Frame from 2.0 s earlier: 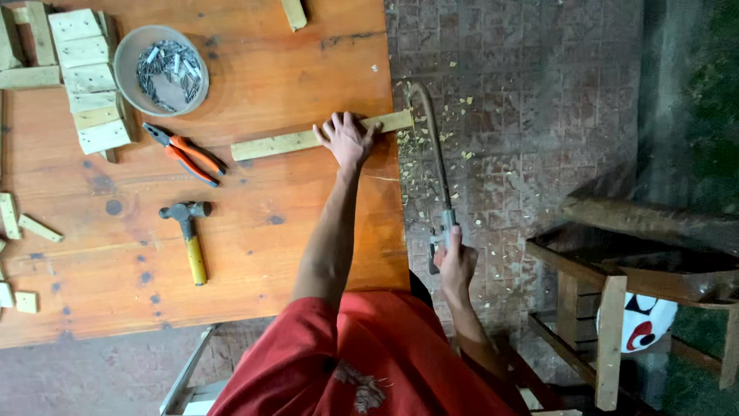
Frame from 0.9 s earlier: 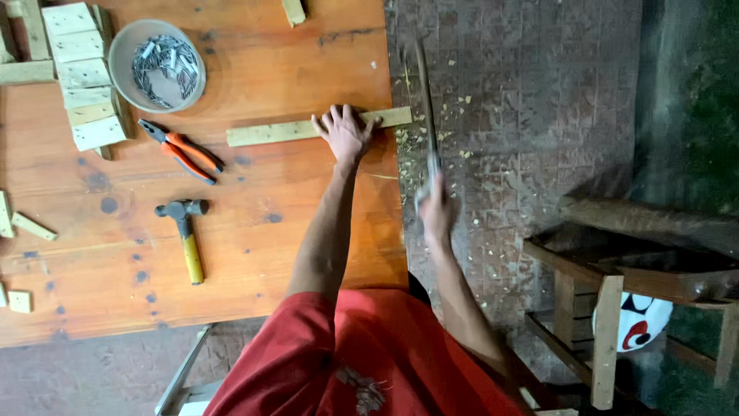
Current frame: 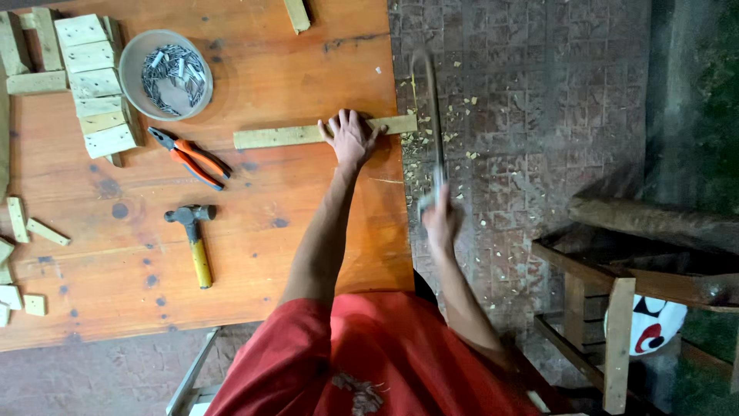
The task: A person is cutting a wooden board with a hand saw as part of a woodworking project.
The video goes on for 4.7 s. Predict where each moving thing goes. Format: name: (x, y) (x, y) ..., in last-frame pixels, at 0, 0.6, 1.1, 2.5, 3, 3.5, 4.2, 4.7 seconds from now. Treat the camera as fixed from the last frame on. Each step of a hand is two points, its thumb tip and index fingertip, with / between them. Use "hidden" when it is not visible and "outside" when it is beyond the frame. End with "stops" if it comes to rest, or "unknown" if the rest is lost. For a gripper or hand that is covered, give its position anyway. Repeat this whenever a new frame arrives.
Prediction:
hacksaw with grey handle: (436, 139) (433, 133) (442, 166) (431, 104) (439, 140) (439, 157) (439, 133) (437, 156)
right hand: (443, 182)/(422, 211) (416, 201)/(430, 178) (452, 208)/(433, 244) (436, 139)/(419, 165) (446, 181)/(423, 206) (449, 203)/(428, 234) (421, 177)/(425, 178) (444, 197)/(425, 226)

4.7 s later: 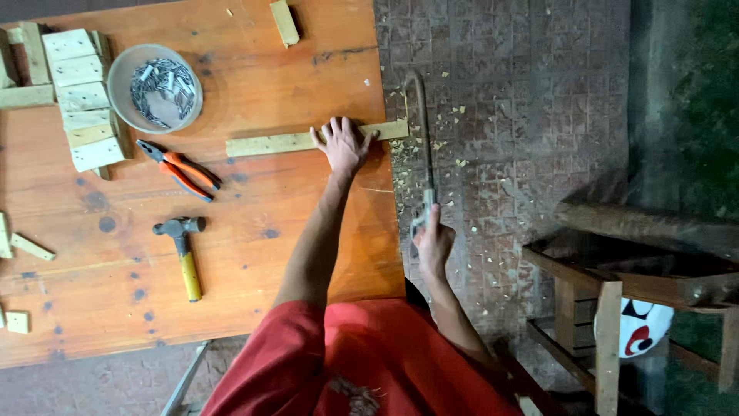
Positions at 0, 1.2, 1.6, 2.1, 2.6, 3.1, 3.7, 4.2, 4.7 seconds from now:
hacksaw with grey handle: (426, 164) (429, 169) (418, 118) (442, 142) (435, 159) (430, 165) (426, 160) (429, 158) (432, 154)
left hand: (371, 136)/(350, 128) (372, 134)/(350, 127) (374, 139)/(352, 129) (375, 142)/(353, 133) (353, 161)/(345, 143) (353, 165)/(343, 145) (366, 144)/(349, 137) (364, 141)/(347, 134) (365, 140)/(347, 129)
right hand: (434, 204)/(416, 233) (439, 210)/(424, 242) (430, 145)/(415, 173) (457, 179)/(440, 208) (450, 193)/(438, 222) (444, 197)/(431, 231) (438, 198)/(424, 232) (438, 194)/(426, 229) (443, 196)/(429, 227)

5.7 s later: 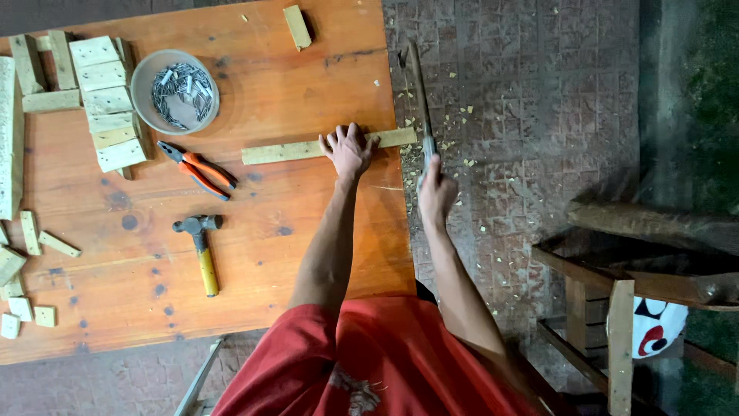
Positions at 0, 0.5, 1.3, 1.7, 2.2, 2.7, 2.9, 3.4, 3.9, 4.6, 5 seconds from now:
hacksaw with grey handle: (425, 121) (434, 157) (438, 166) (420, 98) (419, 102) (427, 109) (432, 141) (421, 108) (432, 130) (427, 143) (419, 102)
right hand: (434, 157)/(416, 186) (441, 193)/(426, 226) (448, 196)/(437, 241) (425, 111)/(415, 137) (425, 122)/(416, 151) (441, 133)/(423, 160) (444, 172)/(429, 205) (437, 106)/(423, 137) (448, 137)/(433, 168) (440, 151)/(426, 186) (430, 97)/(419, 123)

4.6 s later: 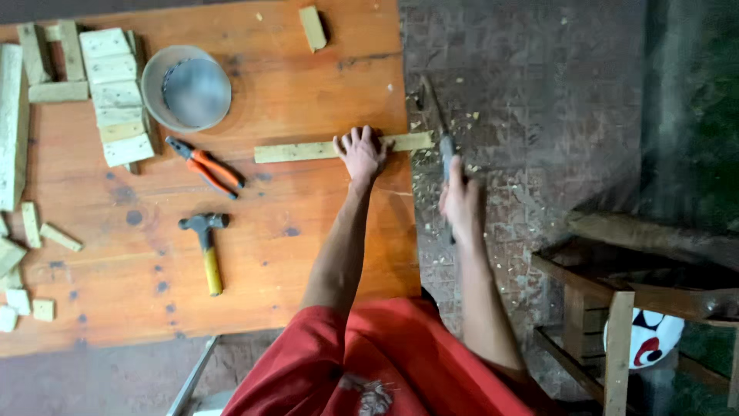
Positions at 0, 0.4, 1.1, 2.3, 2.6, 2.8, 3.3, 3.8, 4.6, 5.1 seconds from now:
hacksaw with grey handle: (445, 150) (436, 108) (435, 103) (449, 149) (443, 113) (438, 103) (445, 146) (446, 142) (445, 140) (444, 132)
right hand: (458, 160)/(441, 194) (448, 104)/(435, 129) (441, 96)/(429, 125) (458, 173)/(444, 204) (451, 129)/(435, 155) (446, 108)/(431, 139) (453, 175)/(436, 202) (451, 163)/(433, 189) (452, 163)/(438, 191) (452, 149)/(434, 175)

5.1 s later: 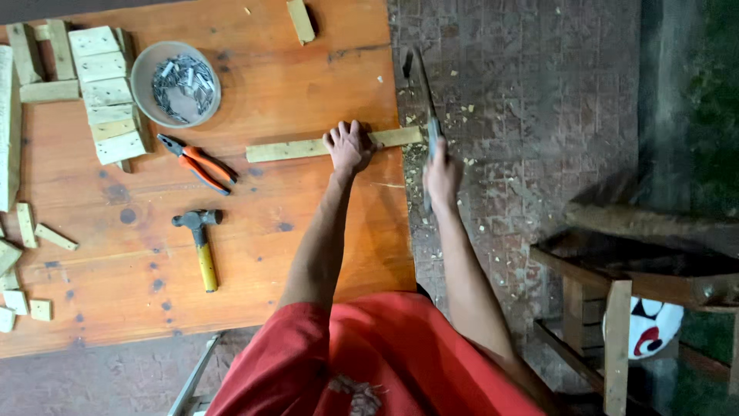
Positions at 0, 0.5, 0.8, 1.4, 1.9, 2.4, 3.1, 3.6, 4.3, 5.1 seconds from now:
hacksaw with grey handle: (432, 122) (438, 153) (427, 114) (440, 153) (432, 123) (438, 142) (437, 153) (437, 154) (437, 149) (427, 95)
right hand: (440, 139)/(424, 166) (446, 187)/(433, 219) (435, 128)/(423, 156) (453, 174)/(438, 210) (442, 136)/(428, 167) (451, 159)/(437, 198) (450, 175)/(437, 210) (449, 181)/(434, 209) (446, 177)/(430, 207) (430, 115)/(417, 144)

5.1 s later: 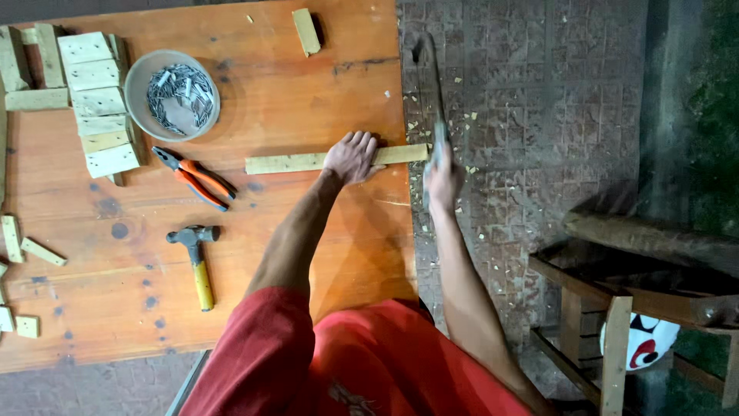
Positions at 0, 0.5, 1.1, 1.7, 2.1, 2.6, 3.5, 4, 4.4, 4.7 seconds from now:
hacksaw with grey handle: (439, 119) (446, 164) (447, 165) (443, 139) (432, 125) (450, 164) (443, 138) (437, 125) (444, 152) (444, 131)
right hand: (441, 140)/(427, 168) (459, 209)/(449, 228) (461, 177)/(446, 216) (453, 135)/(440, 171) (439, 122)/(427, 157) (458, 165)/(448, 203) (452, 149)/(437, 178) (446, 134)/(431, 161) (452, 207)/(435, 231) (459, 171)/(438, 198)

